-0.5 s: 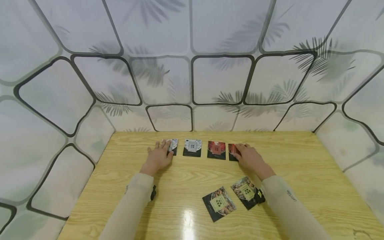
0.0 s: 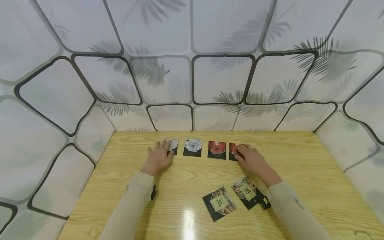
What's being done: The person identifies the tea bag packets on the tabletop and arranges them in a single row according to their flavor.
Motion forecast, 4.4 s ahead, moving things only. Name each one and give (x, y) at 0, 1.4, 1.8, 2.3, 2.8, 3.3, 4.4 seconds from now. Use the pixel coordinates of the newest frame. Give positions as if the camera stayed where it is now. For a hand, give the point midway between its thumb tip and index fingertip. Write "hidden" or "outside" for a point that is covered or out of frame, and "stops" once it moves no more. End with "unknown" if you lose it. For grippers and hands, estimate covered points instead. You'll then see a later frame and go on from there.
black tea packet with yellow label: (247, 193) (248, 190) (249, 189) (257, 180) (262, 177) (263, 174) (261, 157)
right hand: (235, 152) (239, 181) (245, 185) (253, 178) (257, 173) (258, 170) (256, 154)

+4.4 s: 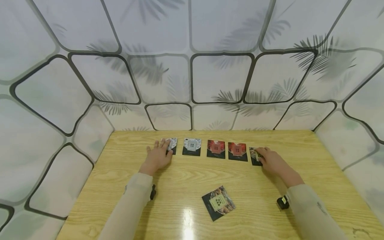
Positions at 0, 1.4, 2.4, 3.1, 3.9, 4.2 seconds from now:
black tea packet with yellow label: (218, 203) (218, 203) (220, 204) (223, 200) (239, 185) (241, 182)
right hand: (256, 153) (229, 183) (222, 199) (217, 199) (235, 186) (235, 184)

